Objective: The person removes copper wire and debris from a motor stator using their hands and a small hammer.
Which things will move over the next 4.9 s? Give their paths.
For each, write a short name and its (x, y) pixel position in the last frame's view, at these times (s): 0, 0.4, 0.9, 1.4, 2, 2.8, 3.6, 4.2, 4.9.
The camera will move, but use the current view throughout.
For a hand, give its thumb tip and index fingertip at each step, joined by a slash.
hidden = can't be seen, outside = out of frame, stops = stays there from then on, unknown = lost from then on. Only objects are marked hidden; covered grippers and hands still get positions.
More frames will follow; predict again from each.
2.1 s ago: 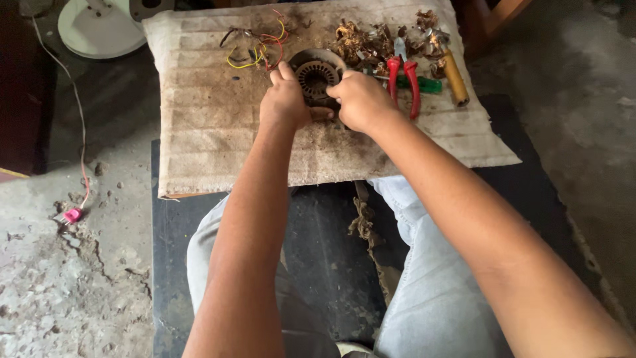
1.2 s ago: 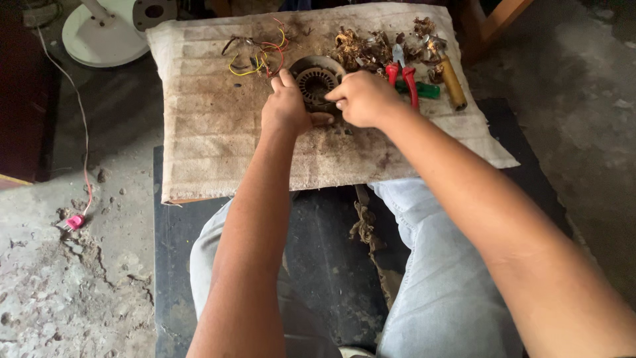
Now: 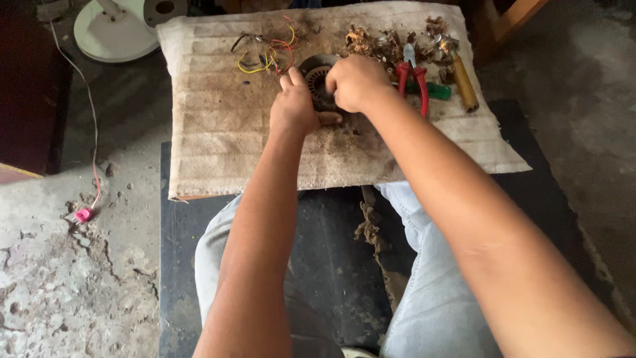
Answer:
round metal motor stator: (322, 83) (329, 83) (327, 87) (331, 66) (333, 81) (327, 77) stops
left hand: (338, 124)/(289, 69) (341, 124)/(289, 67) (314, 87)/(293, 80) (305, 72)/(305, 31) (346, 57)/(323, 37) (346, 50)/(328, 36) stops
right hand: (344, 93)/(333, 92) (374, 69)/(374, 70) (353, 81)/(363, 74) (351, 86)/(363, 60) (358, 82)/(359, 68) (344, 101)/(334, 88) (347, 101)/(335, 90) (340, 99)/(328, 105) (333, 114)/(338, 98)

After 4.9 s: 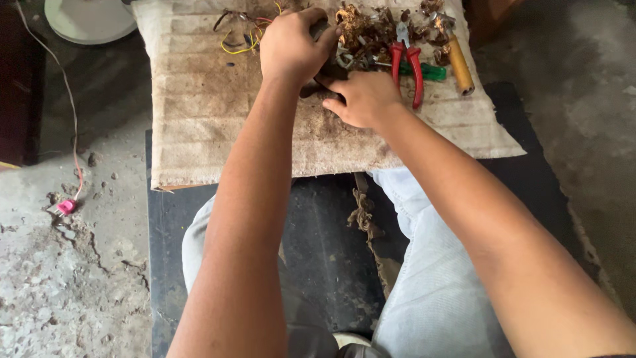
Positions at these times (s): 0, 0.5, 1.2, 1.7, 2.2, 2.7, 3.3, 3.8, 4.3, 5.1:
right hand: (324, 103)/(329, 85) (317, 103)/(322, 78) (320, 103)/(333, 83) (305, 107)/(314, 96) (334, 86)/(325, 76) (351, 75)/(337, 75) (347, 77)/(338, 79) (348, 94)/(329, 86) (339, 103)/(330, 94) (326, 89)/(324, 84)

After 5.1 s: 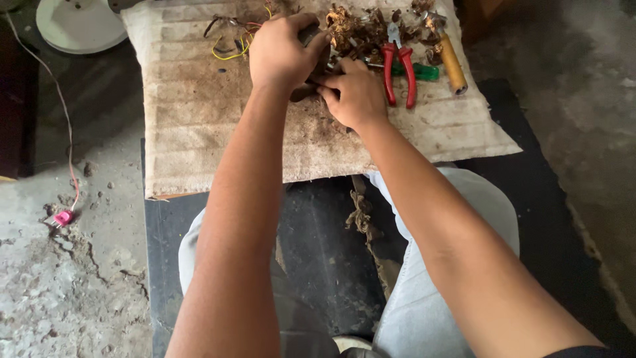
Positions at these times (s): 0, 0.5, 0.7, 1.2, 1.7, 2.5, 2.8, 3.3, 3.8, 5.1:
right hand: (320, 91)/(319, 86) (310, 102)/(310, 93) (316, 95)/(315, 85) (315, 94)/(314, 85) (305, 108)/(308, 104) (319, 95)/(311, 93) (324, 92)/(316, 85) (307, 105)/(310, 98) (323, 93)/(316, 92) (312, 102)/(309, 106)

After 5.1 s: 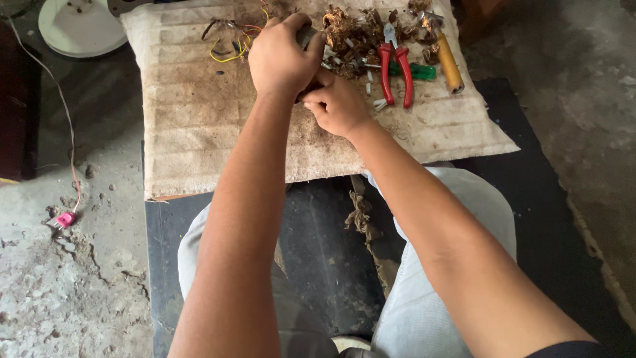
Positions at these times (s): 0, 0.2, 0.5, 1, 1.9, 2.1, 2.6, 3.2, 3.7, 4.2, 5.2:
round metal motor stator: (309, 63) (310, 62) (309, 63) (307, 61) (307, 61) (308, 60) (307, 66) (313, 53) (315, 58) (296, 36) (303, 70)
left hand: (321, 37)/(305, 21) (321, 39)/(306, 21) (320, 39)/(304, 23) (319, 35)/(304, 21) (319, 36)/(304, 21) (320, 37)/(302, 20) (315, 46)/(293, 14) (319, 43)/(303, 7) (328, 46)/(320, 17) (294, 26)/outside (321, 49)/(313, 35)
right hand: (309, 103)/(305, 107) (322, 89)/(314, 88) (321, 87)/(318, 82) (313, 95)/(308, 90) (310, 103)/(305, 99) (324, 77)/(322, 72) (330, 73)/(329, 64) (318, 86)/(317, 79) (313, 85)/(311, 77) (328, 63)/(328, 53) (316, 88)/(312, 80)

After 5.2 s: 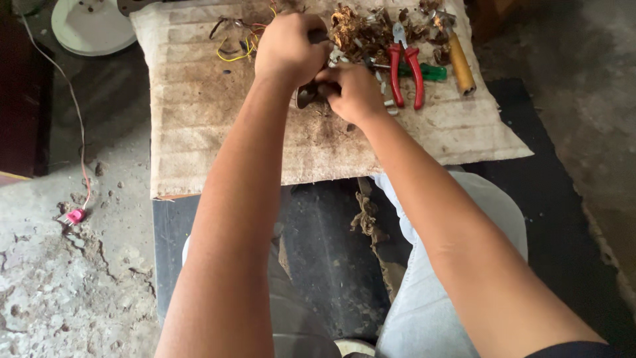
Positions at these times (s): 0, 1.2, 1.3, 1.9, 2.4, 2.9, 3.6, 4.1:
left hand: (330, 46)/(321, 33) (316, 42)/(310, 30) (312, 41)/(309, 29) (315, 47)/(313, 32) (317, 48)/(312, 31) (311, 43)/(309, 27) stops
right hand: (324, 87)/(320, 79) (339, 95)/(328, 91) (338, 98)/(326, 93) (348, 101)/(322, 97) (348, 75)/(343, 69) (322, 83)/(322, 73) (317, 93)/(317, 83) (322, 85)/(322, 77)

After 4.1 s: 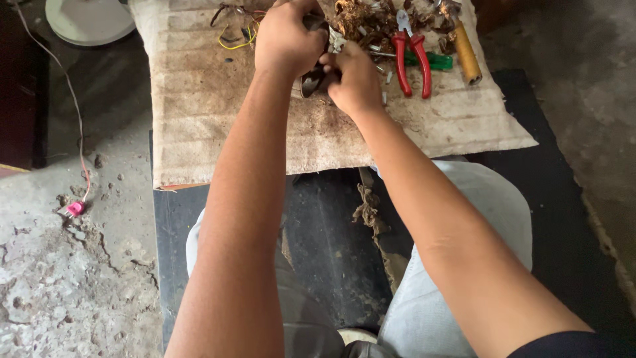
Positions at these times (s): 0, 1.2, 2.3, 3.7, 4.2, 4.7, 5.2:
round metal motor stator: (311, 57) (312, 57) (312, 58) (318, 42) stops
left hand: (317, 32)/(315, 13) (317, 31)/(316, 15) (331, 39)/(326, 22) (309, 40)/(317, 4) (327, 29)/(317, 13) stops
right hand: (327, 77)/(327, 69) (327, 86)/(327, 72) (324, 75)/(325, 73) (325, 73)/(329, 66) (328, 79)/(333, 63) (315, 85)/(314, 83) (320, 76)/(326, 74)

